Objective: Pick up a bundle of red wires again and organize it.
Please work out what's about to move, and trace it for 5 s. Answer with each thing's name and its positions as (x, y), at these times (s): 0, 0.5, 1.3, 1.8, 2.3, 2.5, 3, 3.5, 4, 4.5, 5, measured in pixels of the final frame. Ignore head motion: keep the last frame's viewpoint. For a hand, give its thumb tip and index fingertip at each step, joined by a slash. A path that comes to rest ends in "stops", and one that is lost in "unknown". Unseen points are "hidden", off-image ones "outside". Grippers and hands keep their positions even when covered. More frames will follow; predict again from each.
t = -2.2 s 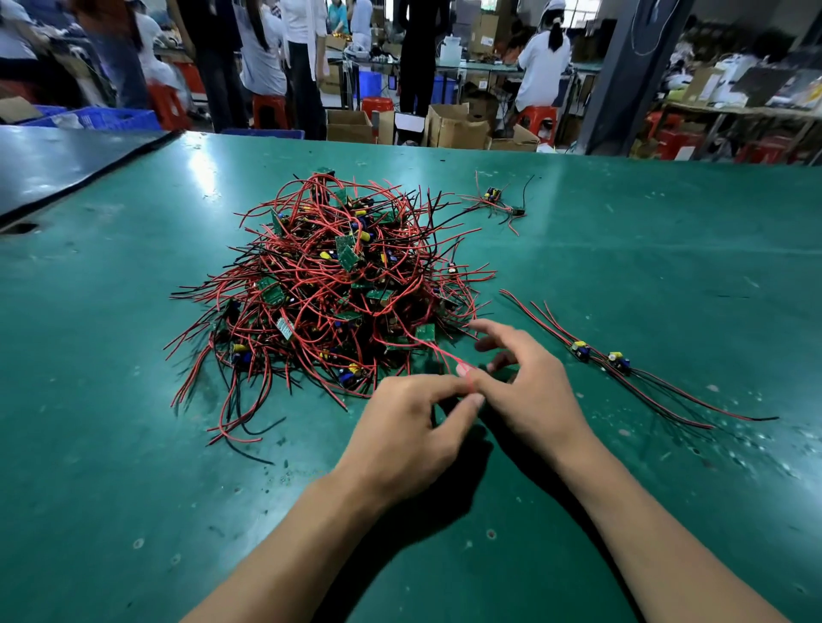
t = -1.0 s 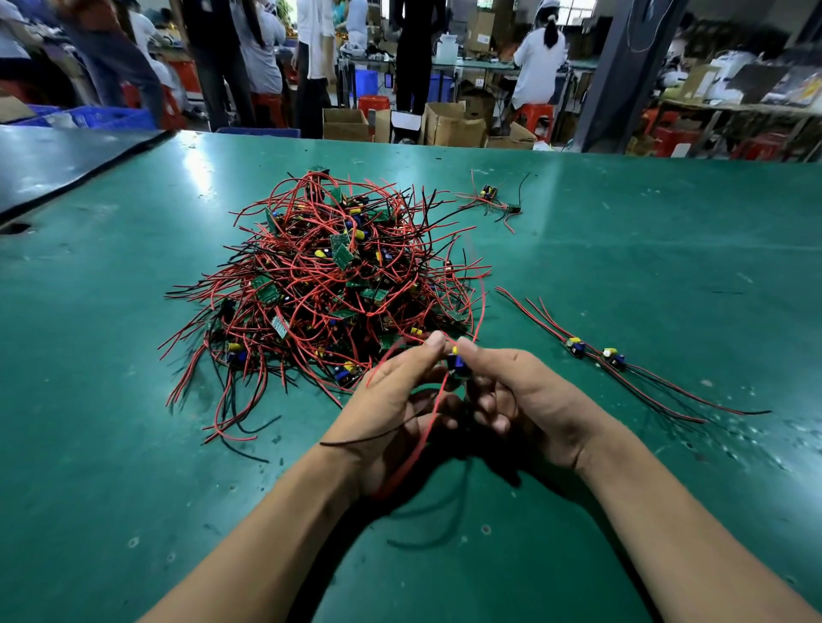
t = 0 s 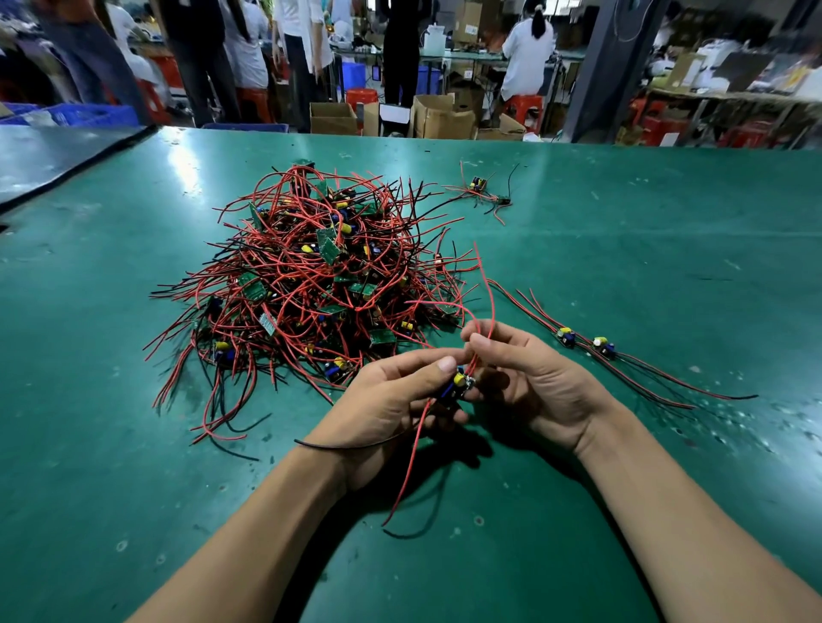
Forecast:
small circuit board with red and black wires: (455, 383) (452, 392) (433, 390) (428, 394) (433, 399) (434, 400) (436, 403) (434, 407) (425, 390) stops
left hand: (454, 367)/(475, 362) (461, 381)/(473, 380) (445, 370)/(461, 372) (445, 367)/(456, 384) (452, 371)/(463, 387) (453, 373)/(461, 391) (455, 375)/(466, 395) (454, 374)/(461, 393) (435, 359)/(449, 371) (441, 363)/(452, 376) (446, 364)/(457, 380)
right hand: (476, 350)/(462, 338) (451, 350)/(453, 343) (440, 359)/(436, 351) (445, 349)/(439, 344) (478, 311)/(489, 316) (483, 310)/(497, 315) (506, 300)/(513, 310) (513, 311)/(528, 327) (446, 336)/(426, 347) (442, 357)/(440, 351) (456, 328)/(470, 333)

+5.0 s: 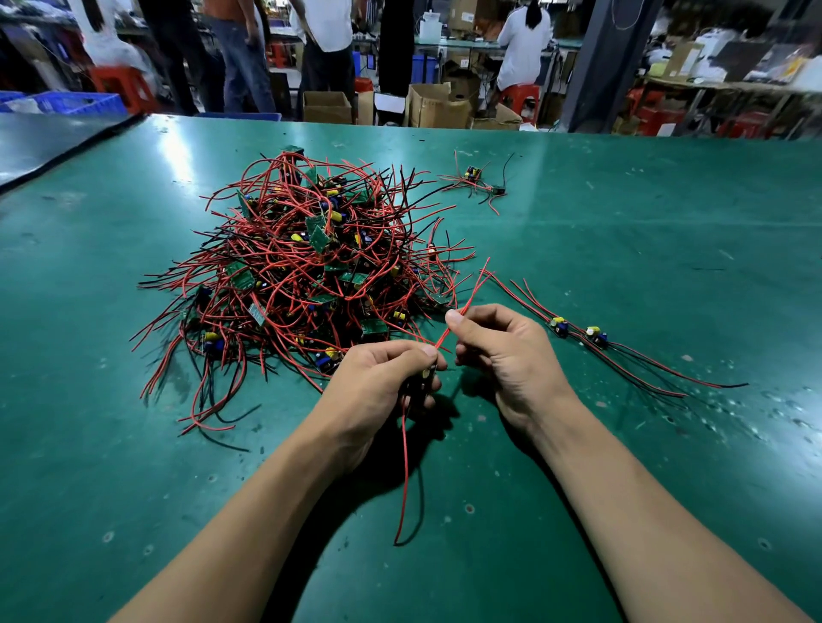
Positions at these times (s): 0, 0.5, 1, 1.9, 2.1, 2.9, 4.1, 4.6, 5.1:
small circuit board with red and black wires: (419, 382) (426, 391) (421, 397) (426, 376) (447, 375) (432, 302) (436, 380) (422, 391) (425, 402)
left hand: (437, 353)/(449, 370) (448, 364)/(458, 386) (442, 368)/(450, 387) (419, 338)/(441, 352) (446, 372)/(461, 356) (430, 324)/(415, 292) (444, 355)/(454, 359) (434, 368)/(443, 376) (440, 384)/(449, 396)
right hand: (447, 317)/(463, 322) (489, 299)/(504, 306) (494, 301)/(507, 323) (484, 306)/(481, 325) (455, 332)/(461, 351) (455, 300)/(439, 306) (431, 332)/(404, 339) (428, 343)/(416, 360) (467, 320)/(453, 326)

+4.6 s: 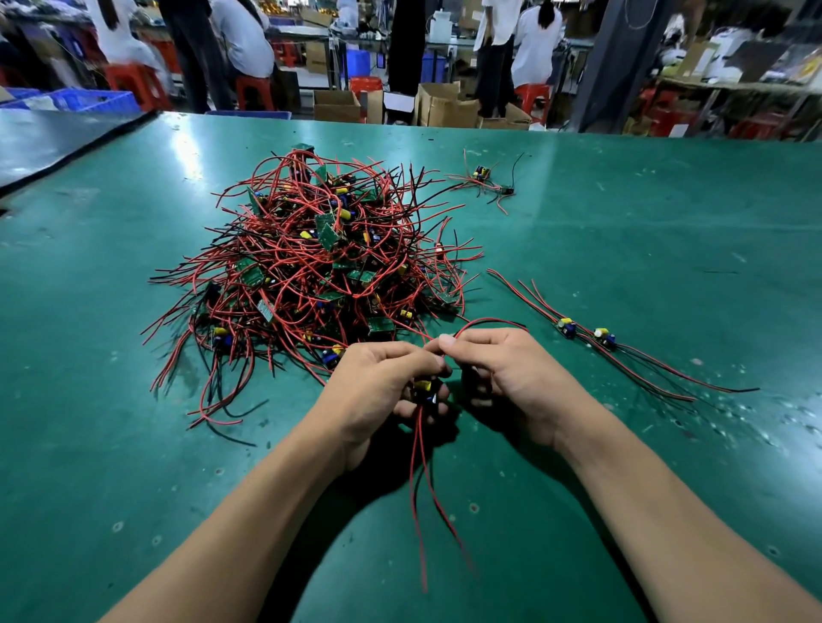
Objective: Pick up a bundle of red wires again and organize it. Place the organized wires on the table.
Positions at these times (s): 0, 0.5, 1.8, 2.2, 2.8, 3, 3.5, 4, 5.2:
small circuit board with red and black wires: (426, 390) (430, 402) (428, 391) (432, 399) (434, 409) (432, 411) (433, 377) (498, 326) (572, 326)
left hand: (439, 368)/(448, 376) (445, 384)/(453, 396) (442, 367)/(452, 381) (450, 372)/(459, 387) (458, 385)/(465, 400) (450, 380)/(459, 398) (402, 313)/(441, 349) (398, 309)/(442, 329) (410, 322)/(438, 347)
right hand: (434, 343)/(422, 359) (472, 320)/(458, 326) (458, 315)/(450, 329) (492, 293)/(483, 313) (514, 292)/(523, 317) (516, 286)/(514, 316) (496, 284)/(490, 312) (494, 330)/(498, 321) (481, 338)/(499, 311)

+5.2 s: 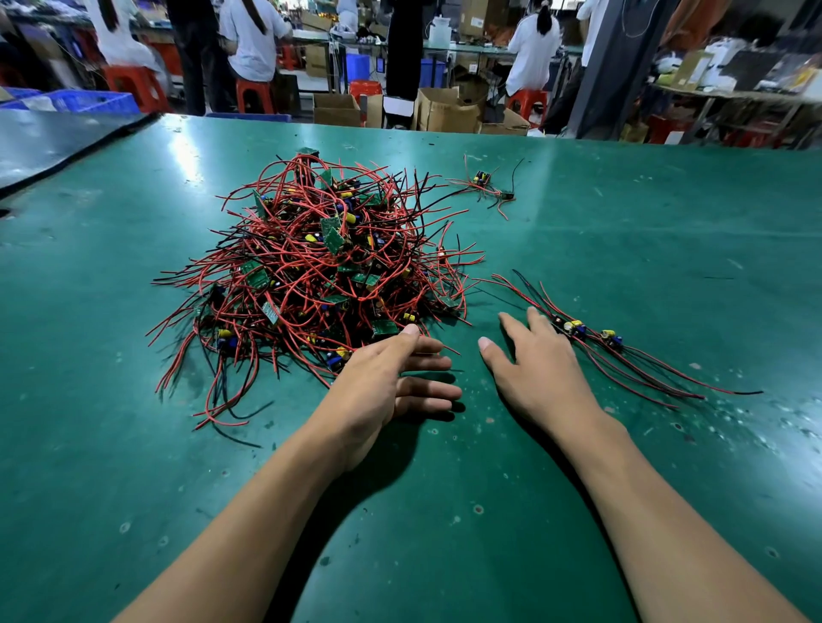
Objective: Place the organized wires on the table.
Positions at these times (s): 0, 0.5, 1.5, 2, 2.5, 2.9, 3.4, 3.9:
small circuit board with red and black wires: hidden hidden hidden (489, 305) (449, 362) (448, 380) (451, 391) (441, 390)
left hand: (415, 325)/(442, 349) (414, 322)/(441, 348) (413, 323)/(441, 345) (416, 325)/(438, 343) (435, 321)/(446, 352) (455, 357)/(452, 354) (445, 371)/(455, 363) (446, 354)/(460, 366)
right hand: (484, 341)/(501, 314) (520, 319)/(512, 314) (435, 330)/(438, 296) (501, 295)/(497, 291) (449, 346)/(437, 342) (441, 348)/(456, 351) (450, 336)/(454, 349) (447, 345)/(434, 347)

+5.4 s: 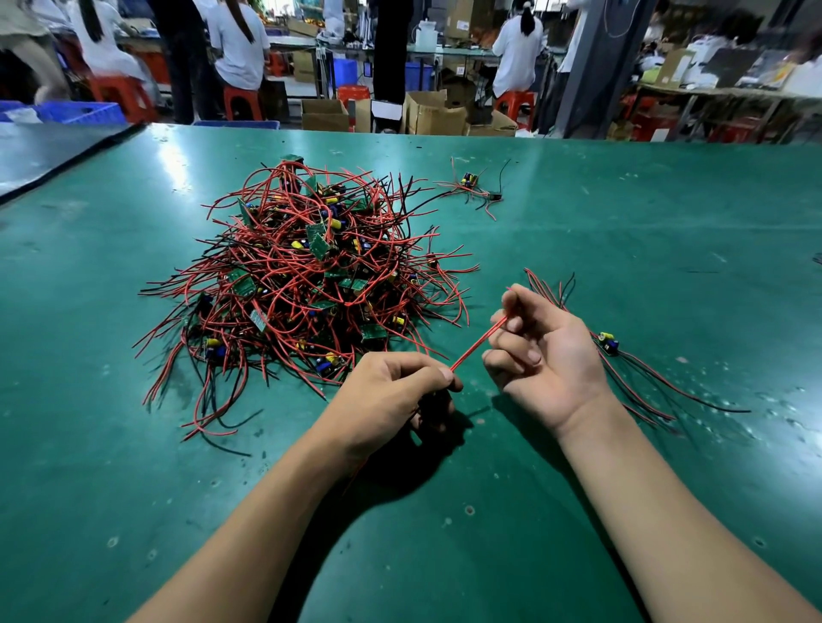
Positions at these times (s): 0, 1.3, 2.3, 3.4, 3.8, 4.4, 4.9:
small circuit board with red and black wires: (433, 402) (422, 393) (426, 401) (431, 348) (445, 313) (447, 385) (447, 388)
left hand: (446, 375)/(461, 393) (436, 367)/(448, 386) (439, 372)/(452, 391) (428, 329)/(428, 308) (440, 353)/(442, 315) (450, 358)/(446, 367) (448, 377)/(453, 367)
right hand: (507, 292)/(498, 299) (463, 312)/(462, 335) (532, 286)/(532, 303) (407, 381)/(426, 370) (462, 314)/(448, 328) (439, 355)/(437, 368) (446, 342)/(433, 353)

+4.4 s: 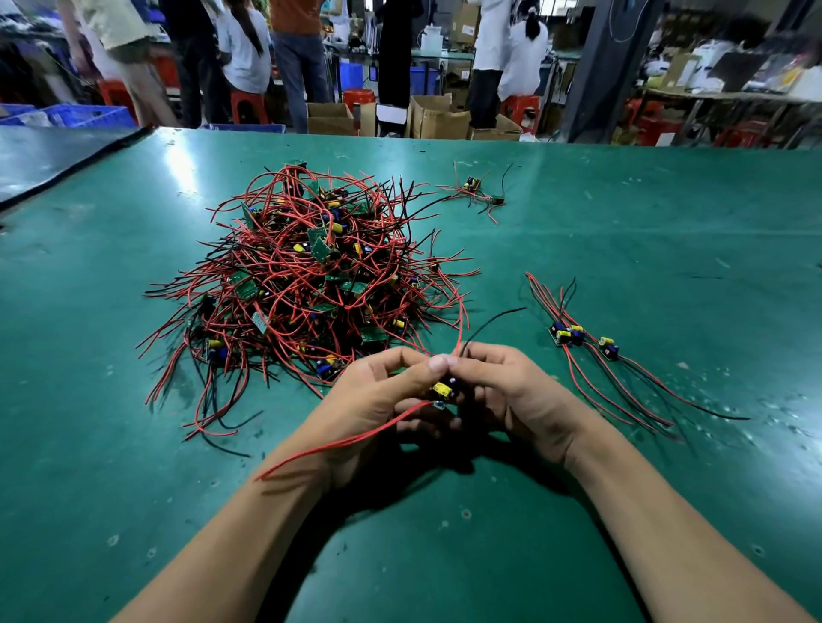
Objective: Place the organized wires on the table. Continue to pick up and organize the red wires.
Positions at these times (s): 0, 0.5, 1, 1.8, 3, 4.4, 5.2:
small circuit board with red and black wires: (444, 389) (445, 392) (433, 395) (437, 400) (431, 407) (432, 410) (437, 375)
left hand: (447, 363)/(444, 371) (447, 381)/(451, 372) (440, 371)/(452, 376) (450, 380)/(459, 390) (448, 381)/(454, 394) (447, 384)/(451, 396) (378, 309)/(428, 320)
right hand: (437, 360)/(435, 372) (444, 347)/(431, 357) (435, 355)/(420, 359) (503, 304)/(496, 306) (485, 318)/(477, 322) (513, 307)/(511, 322) (429, 350)/(446, 331)

